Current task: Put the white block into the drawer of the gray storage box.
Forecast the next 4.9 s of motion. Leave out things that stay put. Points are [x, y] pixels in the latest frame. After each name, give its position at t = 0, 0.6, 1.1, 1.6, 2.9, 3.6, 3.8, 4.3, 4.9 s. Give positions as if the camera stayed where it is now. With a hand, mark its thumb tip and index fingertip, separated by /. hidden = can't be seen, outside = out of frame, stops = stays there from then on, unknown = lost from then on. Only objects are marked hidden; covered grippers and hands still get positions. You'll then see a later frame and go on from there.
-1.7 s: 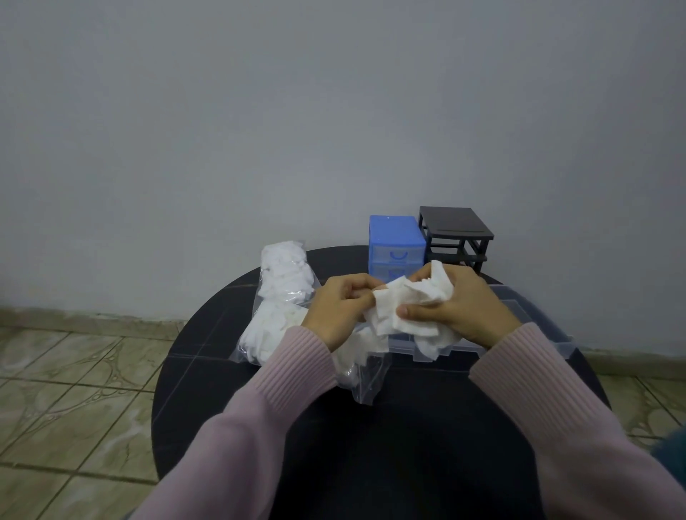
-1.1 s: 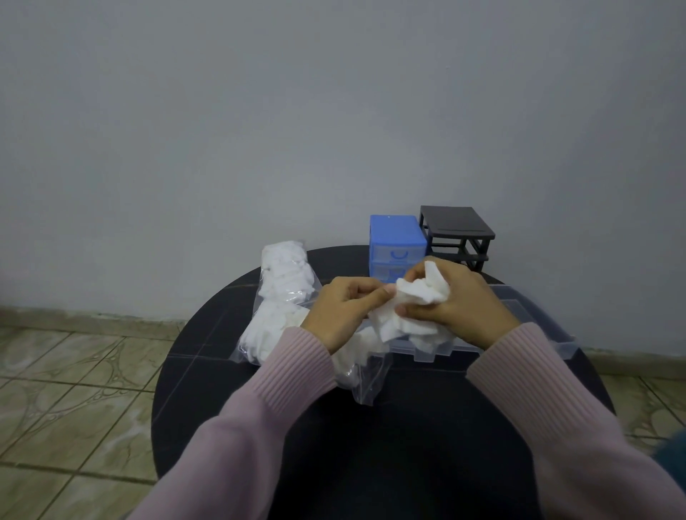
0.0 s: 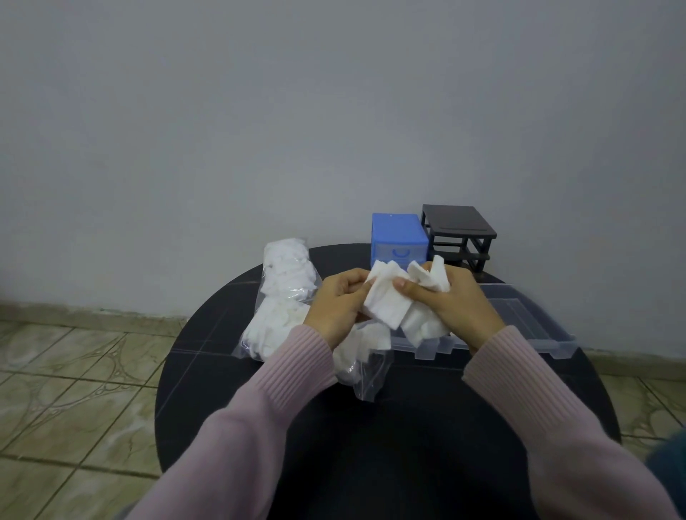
stack of white cotton pads: [405, 297] [403, 288] [400, 289] [402, 297] [403, 291] [392, 280] [392, 282] [392, 280] [392, 275]
left hand: [375, 276]/[388, 278] [347, 272]/[355, 267] [366, 282]/[375, 275] [372, 265]/[392, 284] [378, 276]/[388, 286] [379, 270]/[380, 260] [377, 273]/[383, 261] [367, 283]/[369, 273] [380, 277]/[388, 263]
right hand: [391, 277]/[404, 281] [407, 277]/[411, 270] [402, 280]/[414, 265] [392, 291]/[407, 269] [407, 279]/[416, 259] [392, 272]/[401, 270] [389, 273]/[397, 269] [394, 281]/[396, 263] [388, 270]/[404, 264]

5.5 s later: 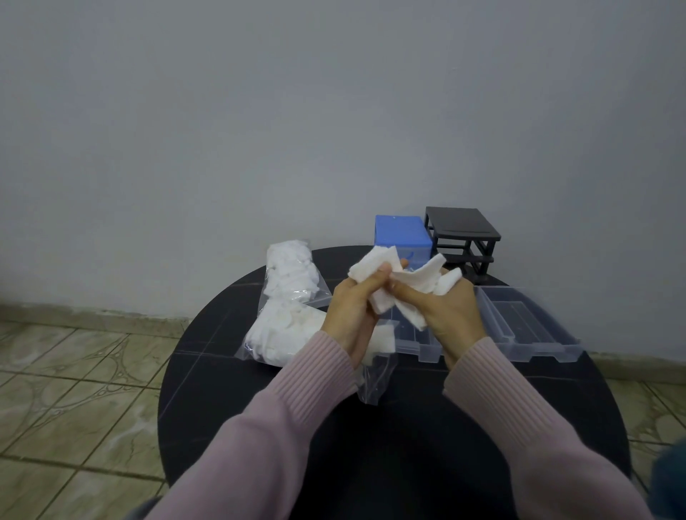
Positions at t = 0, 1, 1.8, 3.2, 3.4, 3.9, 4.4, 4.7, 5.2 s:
stack of white cotton pads: [399, 279] [390, 280] [394, 288] [402, 290] [401, 290] [388, 288] [391, 305] [393, 306] [393, 298]
left hand: [387, 266]/[400, 261] [364, 270]/[371, 265] [374, 271]/[390, 271] [383, 256]/[396, 275] [397, 255]/[397, 275] [369, 256]/[380, 281] [388, 264]/[400, 295] [379, 253]/[404, 291] [404, 257]/[408, 291]
right hand: [383, 276]/[399, 269] [389, 275]/[393, 268] [381, 288]/[395, 279] [385, 288]/[399, 275] [383, 287]/[399, 276] [401, 278]/[400, 271] [380, 292]/[378, 290] [378, 295]/[385, 285] [384, 286]/[402, 267]

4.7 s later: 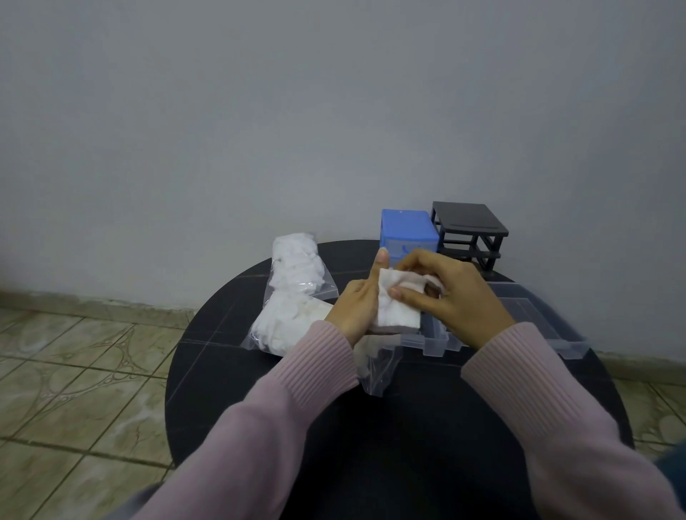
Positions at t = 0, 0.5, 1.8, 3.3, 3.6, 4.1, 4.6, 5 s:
stack of white cotton pads: [400, 298] [400, 291] [387, 287] [381, 261] [400, 256] [404, 254] [420, 286] [406, 313]
left hand: [387, 245]/[411, 285] [412, 249]/[415, 284] [386, 275]/[389, 280] [385, 248]/[392, 250] [394, 275]/[394, 234] [386, 257]/[395, 241] [370, 275]/[379, 258] [368, 270]/[377, 256]
right hand: [385, 287]/[392, 277] [391, 278]/[410, 259] [387, 280]/[397, 261] [390, 268]/[397, 257] [403, 269]/[415, 237] [401, 267]/[406, 241] [427, 284]/[435, 274] [419, 299]/[419, 297]

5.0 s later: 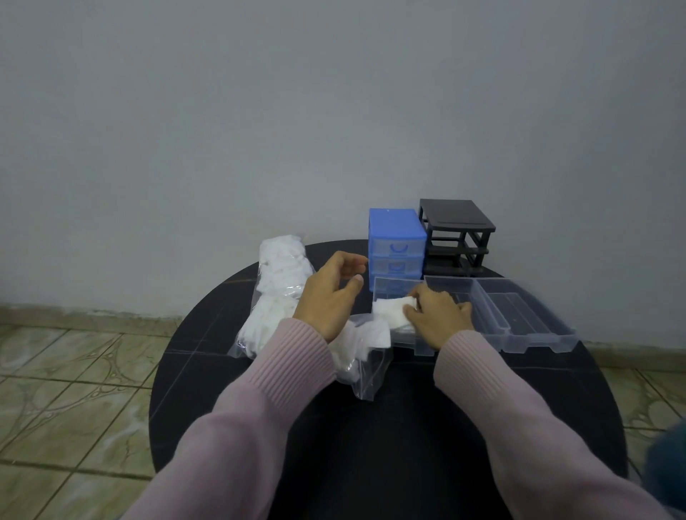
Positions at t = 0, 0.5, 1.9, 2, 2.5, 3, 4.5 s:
stack of white cotton pads: [396, 314] [396, 319] [392, 294] stops
open clear plastic bag of cotton pads: [315, 343] [315, 343] [315, 343] [324, 346] [322, 337] [323, 335] [331, 332]
left hand: [355, 271]/[364, 257] [356, 271]/[365, 258] [323, 308]/[349, 284] [328, 335]/[349, 294] [341, 337]/[341, 298] [342, 351]/[332, 299] [357, 341]/[353, 289]
right hand: [409, 299]/[409, 296] [402, 310]/[396, 314] [394, 330]/[386, 325] [387, 336]/[385, 323] [359, 312]/[379, 304] [358, 325]/[348, 290] [368, 321]/[367, 296]

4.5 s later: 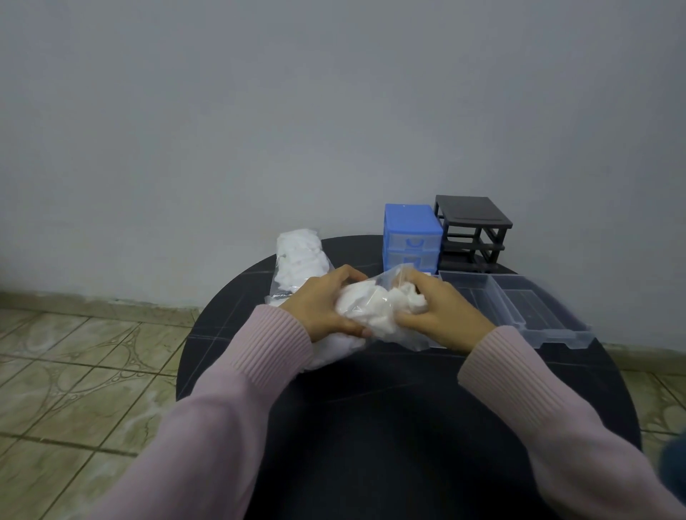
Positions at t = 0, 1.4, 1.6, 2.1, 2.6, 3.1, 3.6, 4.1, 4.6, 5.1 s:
open clear plastic bag of cotton pads: [352, 318] [354, 318] [357, 319] [358, 319] [354, 317] [357, 319] [359, 325] [361, 342] stops
bunch of white cotton pads: hidden hidden hidden hidden [418, 300] [422, 302] [460, 293] [498, 284] [460, 277] [443, 260]
left hand: [374, 330]/[370, 281] [373, 331]/[374, 282] [377, 334]/[376, 282] [380, 337]/[378, 284] [375, 333]/[374, 282] [377, 336]/[378, 285] [373, 340]/[377, 291] [432, 313]/[414, 291] [416, 268]/[422, 253] [387, 259]/[391, 240]
right hand: [385, 311]/[385, 287] [390, 300]/[380, 283] [383, 299]/[378, 294] [383, 297]/[380, 300] [401, 311]/[393, 306] [410, 315]/[400, 279] [452, 285]/[451, 279] [488, 277]/[490, 263] [451, 268]/[447, 256] [445, 254]/[443, 242]

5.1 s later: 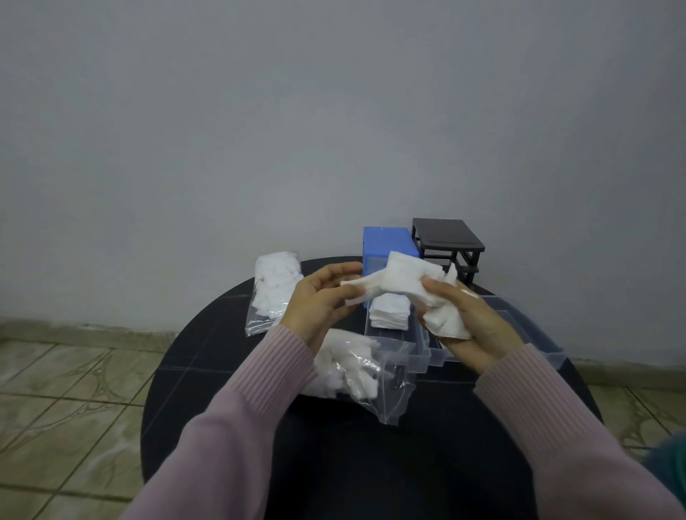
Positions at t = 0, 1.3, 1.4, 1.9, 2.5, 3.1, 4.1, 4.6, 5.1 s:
bunch of white cotton pads: [416, 286] [384, 295] [385, 292] [387, 294] [388, 297] [385, 297] [383, 299] [395, 305] [387, 301]
left hand: [361, 286]/[365, 267] [348, 271]/[359, 257] [350, 270]/[365, 262] [362, 261]/[382, 278] [342, 297]/[344, 284] [362, 301]/[373, 299] [355, 295]/[364, 292] [395, 287]/[390, 284] [369, 292]/[381, 294]
right hand: [417, 281]/[415, 269] [373, 287]/[377, 287] [377, 284]/[382, 286] [378, 290]/[394, 296] [389, 294]/[386, 276] [382, 306]/[388, 287] [375, 290]/[392, 296] [398, 299]/[412, 315] [379, 308]/[406, 310]

